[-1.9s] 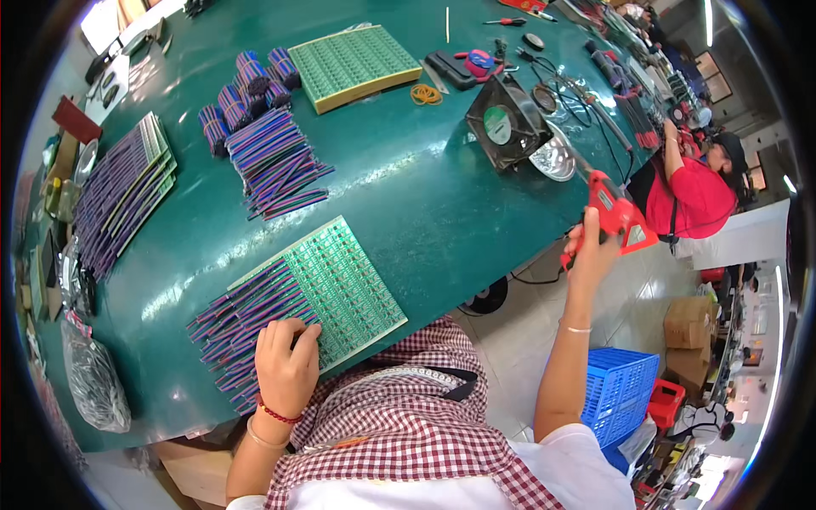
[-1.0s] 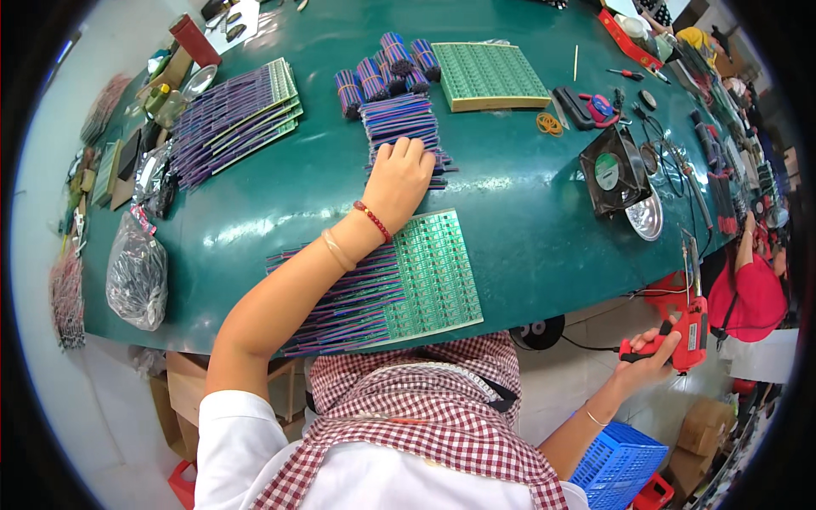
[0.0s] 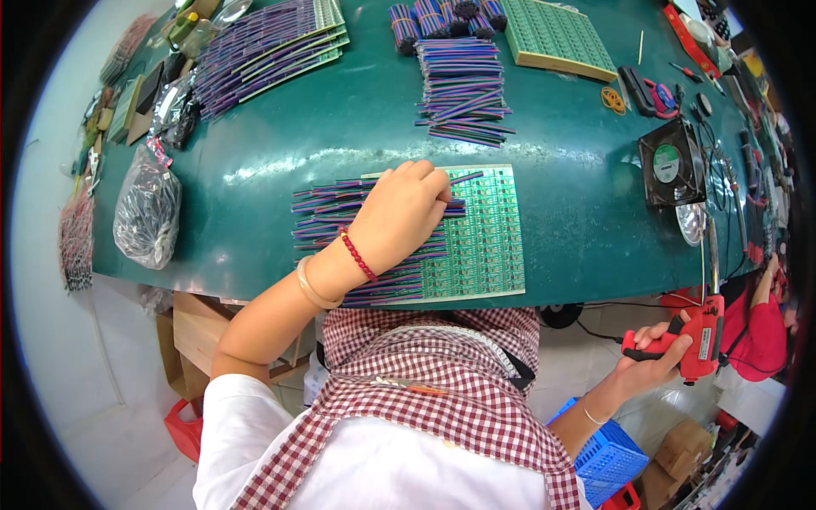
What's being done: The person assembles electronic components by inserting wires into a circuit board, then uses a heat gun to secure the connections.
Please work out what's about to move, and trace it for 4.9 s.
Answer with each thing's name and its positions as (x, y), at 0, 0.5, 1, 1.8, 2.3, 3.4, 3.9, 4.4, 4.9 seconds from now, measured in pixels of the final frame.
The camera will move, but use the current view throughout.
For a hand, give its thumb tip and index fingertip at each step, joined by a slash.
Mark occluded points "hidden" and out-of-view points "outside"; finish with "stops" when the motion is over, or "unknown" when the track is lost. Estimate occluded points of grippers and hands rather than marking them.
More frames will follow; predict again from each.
red soldering gun: (702, 325) (670, 337) (548, 335) (546, 341) (546, 344) (548, 346) (573, 339) stops
small bunch of multicolored wires: (440, 204) (423, 202) stops
multicolored ribbon wire: hidden (434, 252) (420, 263) (421, 262) hidden (421, 262) hidden hidden hidden
left hand: (438, 201)/(439, 197) (438, 237)/(446, 228) (422, 277)/(440, 265) (422, 277)/(439, 265) unknown
right hand: (690, 336)/(685, 312) (655, 365)/(648, 326) (546, 371)/(534, 354) (532, 379)/(523, 368) (528, 383)/(520, 374) (532, 383)/(523, 374) (558, 374)/(548, 355) (567, 373)/(561, 341) (560, 375)/(554, 347)

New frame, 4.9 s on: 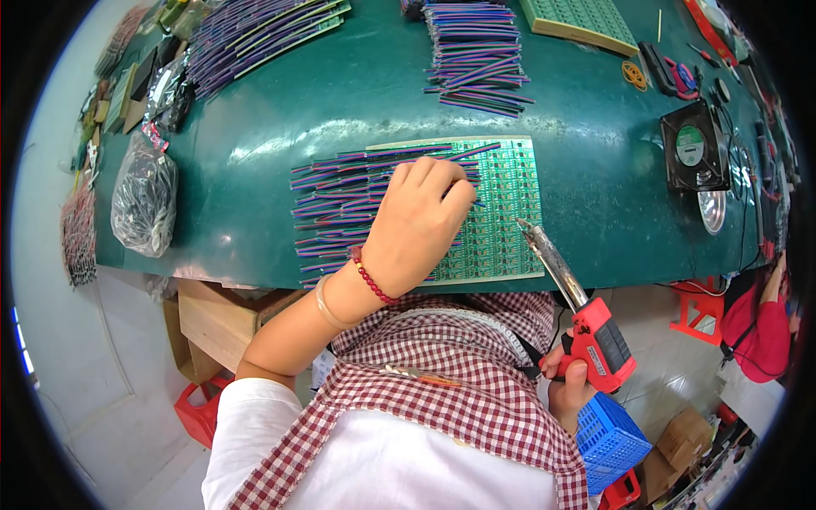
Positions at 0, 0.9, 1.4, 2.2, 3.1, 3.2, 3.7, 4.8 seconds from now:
red soldering gun: (594, 326) (582, 328) (571, 329) (565, 337) (561, 342) (561, 343) (562, 342) (580, 338)
multicolored ribbon wire: (446, 199) (432, 256) (432, 254) (434, 254) (434, 255) (434, 255) (433, 256) hidden
left hand: (457, 206)/(466, 196) (435, 275)/(447, 253) (433, 272)/(451, 251) (433, 275)/(453, 254) (437, 274)/(455, 256) (437, 274)/(455, 257) (437, 277)/(454, 260) (451, 251)/(466, 233)
right hand: (578, 365)/(571, 335) (578, 368)/(560, 334) (564, 371)/(547, 342) (552, 379)/(541, 353) (537, 380)/(531, 371) (538, 381)/(532, 372) (543, 380)/(533, 370) (564, 377)/(546, 363)

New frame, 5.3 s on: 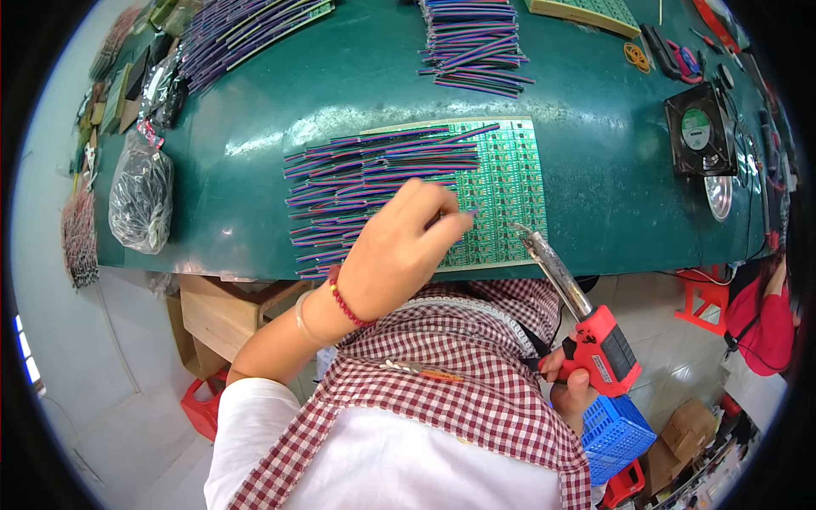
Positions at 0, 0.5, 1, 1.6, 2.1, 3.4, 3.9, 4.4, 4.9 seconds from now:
red soldering gun: (599, 331) (583, 329) (579, 333) (560, 336) (558, 336) (561, 341) (557, 343) (569, 344) (589, 335)
multicolored ribbon wire: (440, 214) (431, 250) (432, 253) (434, 251) (433, 252) (433, 252) (432, 253) (433, 253) hidden
left hand: (447, 229)/(462, 216) (432, 270)/(454, 249) (434, 271)/(457, 253) (437, 269)/(457, 252) (435, 269)/(455, 253) (437, 267)/(455, 253) (436, 268)/(456, 253) (434, 270)/(456, 253) (456, 206)/(464, 192)
right hand: (584, 378)/(557, 354) (569, 375)/(543, 362) (563, 377)/(544, 363) (542, 373)/(537, 361) (536, 375)/(534, 365) (538, 379)/(535, 372) (535, 379)/(534, 374) (541, 384)/(539, 366) (574, 375)/(554, 356)

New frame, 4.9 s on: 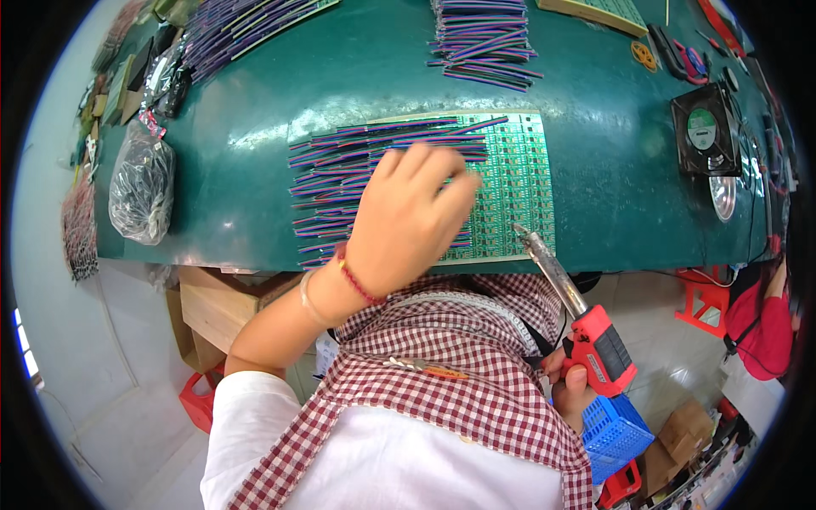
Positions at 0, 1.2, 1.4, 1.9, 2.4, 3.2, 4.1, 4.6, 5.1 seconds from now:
red soldering gun: (593, 331) (602, 327) (603, 330) (578, 335) (565, 338) (570, 342) (574, 342) (614, 321) (665, 270)
multicolored ribbon wire: hidden (453, 188) (449, 200) (439, 256) (438, 255) (439, 255) (437, 254) hidden hidden
left hand: (462, 198)/(471, 184) (462, 192)/(457, 184) (458, 207)/(460, 199) (439, 268)/(459, 256) (442, 269)/(460, 257) (443, 269)/(459, 259) (441, 271)/(457, 258) (454, 263)/(468, 249) (491, 131)/(488, 126)
right hand: (579, 372)/(558, 352) (587, 367)/(566, 350) (586, 374)/(564, 355) (565, 379)/(551, 351) (548, 376)/(542, 362) (550, 383)/(543, 370) (553, 381)/(542, 372) (600, 366)/(585, 323) (658, 314)/(636, 267)

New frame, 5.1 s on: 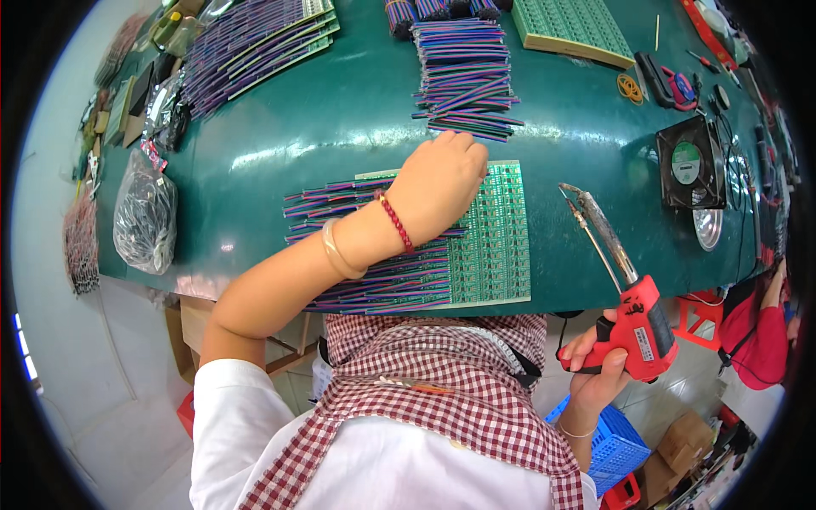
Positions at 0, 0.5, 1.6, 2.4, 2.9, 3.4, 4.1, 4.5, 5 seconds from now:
red soldering gun: (637, 311) (631, 271) (574, 251) (576, 256) (584, 260) (580, 261) (589, 263) (602, 269) (586, 272)
left hand: (475, 178)/(472, 173) (452, 157)/(453, 149) (449, 192)/(463, 178) (455, 190)/(463, 179) (452, 193)/(464, 180) (452, 193)/(464, 181) (457, 194)/(464, 184) (460, 212)/(464, 206) (452, 205)/(467, 191)
right hand: (627, 353)/(611, 307) (623, 320)/(601, 280) (565, 293)/(554, 282) (571, 294)/(557, 295) (575, 298)/(565, 284) (572, 301)/(562, 286) (581, 304)/(572, 282) (593, 310)/(582, 286) (579, 314)/(570, 291)

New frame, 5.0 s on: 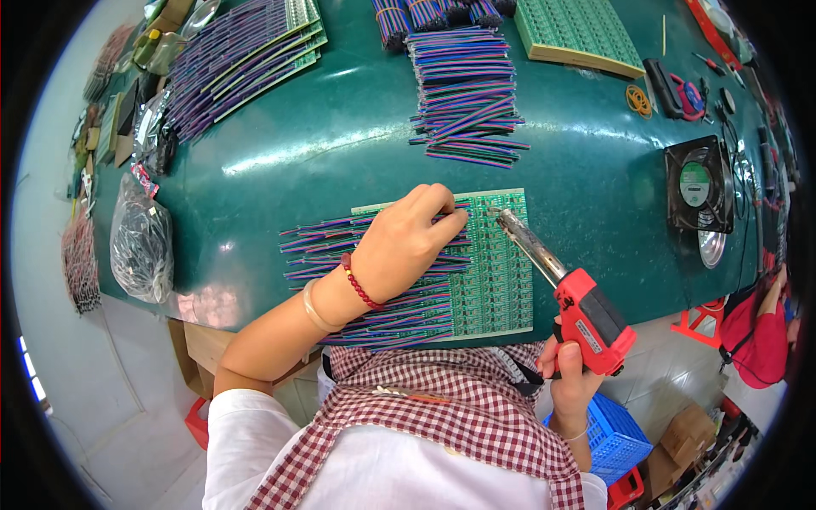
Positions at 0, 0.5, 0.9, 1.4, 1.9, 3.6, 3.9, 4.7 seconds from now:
red soldering gun: (580, 300) (568, 296) (574, 299) (574, 301) (569, 304) (577, 310) (570, 307) (564, 311)
right hand: (569, 343)/(563, 316) (554, 340)/(549, 321) (563, 343)/(558, 318) (561, 345)/(554, 324) (559, 348)/(553, 328) (565, 352)/(560, 326) (559, 349)/(551, 329) (548, 355)/(544, 338)

